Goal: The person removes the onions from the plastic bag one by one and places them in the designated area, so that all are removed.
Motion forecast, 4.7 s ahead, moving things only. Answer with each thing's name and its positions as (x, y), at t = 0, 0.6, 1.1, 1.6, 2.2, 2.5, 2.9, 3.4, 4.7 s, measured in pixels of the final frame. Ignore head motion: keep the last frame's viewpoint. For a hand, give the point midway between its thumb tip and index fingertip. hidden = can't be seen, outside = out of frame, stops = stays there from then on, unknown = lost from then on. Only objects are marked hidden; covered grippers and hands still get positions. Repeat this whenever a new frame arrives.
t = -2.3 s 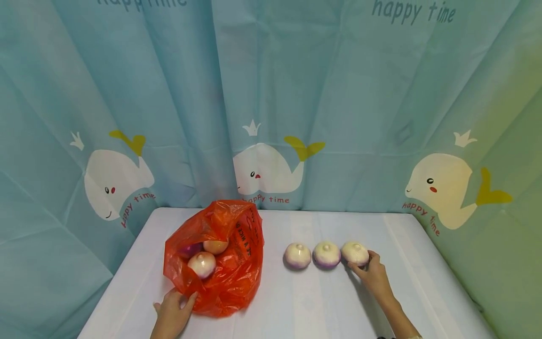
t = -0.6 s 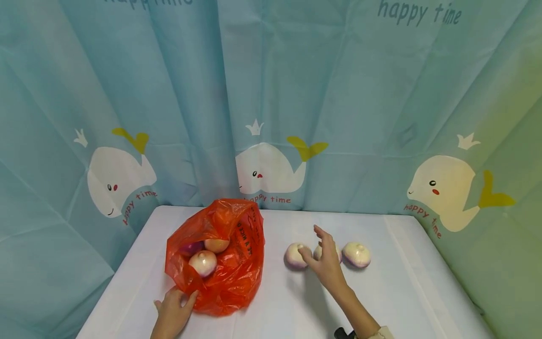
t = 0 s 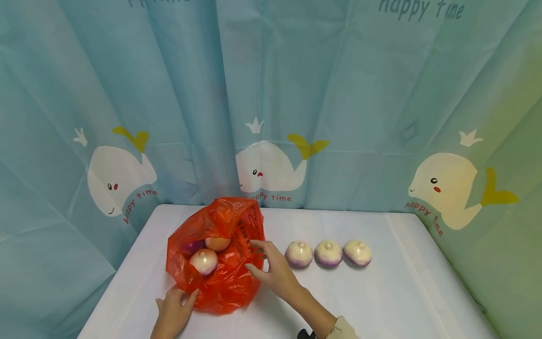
white and purple onion: (203, 262) (203, 262) (203, 262) (200, 263) (202, 265) (202, 265) (203, 266) (206, 266) (223, 262)
right hand: (247, 256) (220, 257) (206, 265) (202, 268) (203, 271) (206, 269) (207, 267) (209, 268) (223, 262)

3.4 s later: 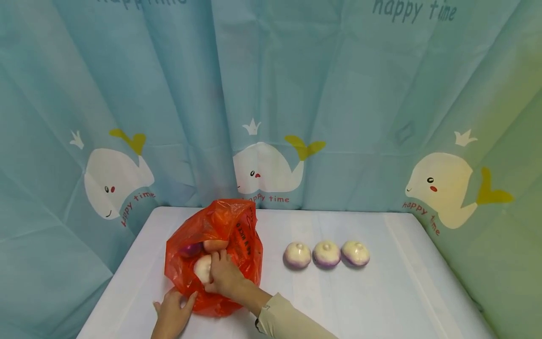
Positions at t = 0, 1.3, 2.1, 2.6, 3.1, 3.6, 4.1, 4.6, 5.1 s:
white and purple onion: (204, 268) (221, 264) (231, 262) (237, 259) (246, 263) (268, 260) (294, 253) (327, 244) (368, 232)
right hand: (207, 270) (221, 264) (231, 262) (237, 260) (248, 264) (273, 263) (299, 256) (335, 247) (376, 237)

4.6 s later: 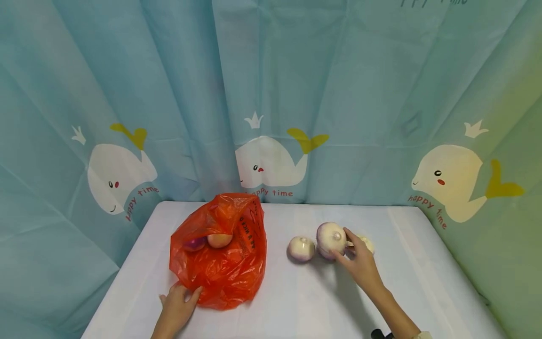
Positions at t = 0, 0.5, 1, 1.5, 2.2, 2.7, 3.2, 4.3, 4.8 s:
white and purple onion: (331, 238) (373, 227) (390, 240) (388, 247) stops
right hand: (339, 241) (381, 231) (398, 245) (395, 250) (398, 250) (386, 239) (351, 230) (278, 239) (247, 248)

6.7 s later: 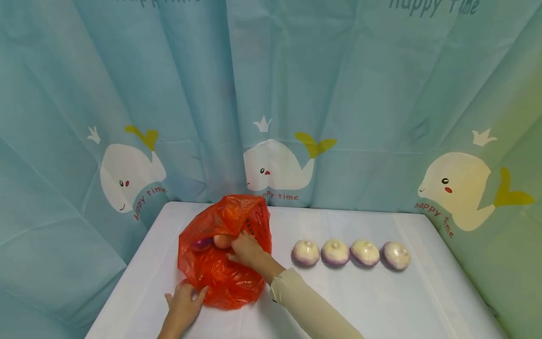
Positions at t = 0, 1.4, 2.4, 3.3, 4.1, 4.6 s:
white and purple onion: (224, 239) (226, 254) (246, 253) (278, 255) (298, 248) (303, 250)
right hand: (226, 252) (226, 255) (242, 255) (273, 255) (294, 247) (299, 249)

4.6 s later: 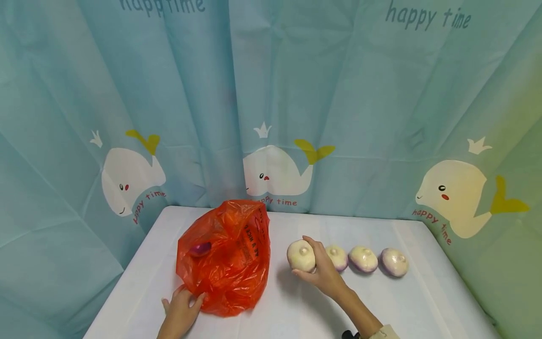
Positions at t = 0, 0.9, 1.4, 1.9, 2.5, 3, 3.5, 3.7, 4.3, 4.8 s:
white and purple onion: (302, 255) (308, 253) (306, 255) (301, 260) (338, 247) (374, 243) (346, 258) (340, 262) (320, 280) (311, 291)
right hand: (297, 255) (302, 254) (302, 256) (300, 261) (340, 248) (379, 248) (351, 260) (343, 265) (324, 281) (317, 291)

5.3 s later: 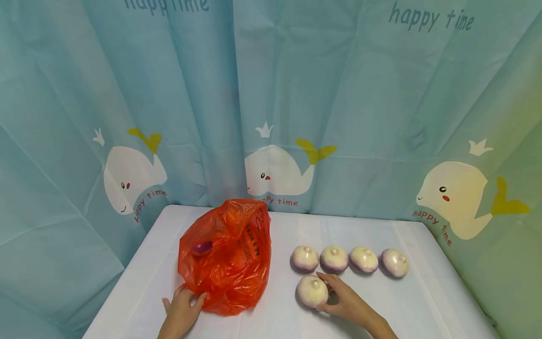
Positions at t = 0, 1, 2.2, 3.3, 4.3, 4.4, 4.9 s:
right hand: (317, 292) (303, 268) (238, 259) (205, 255) (201, 259) (200, 259) (196, 257)

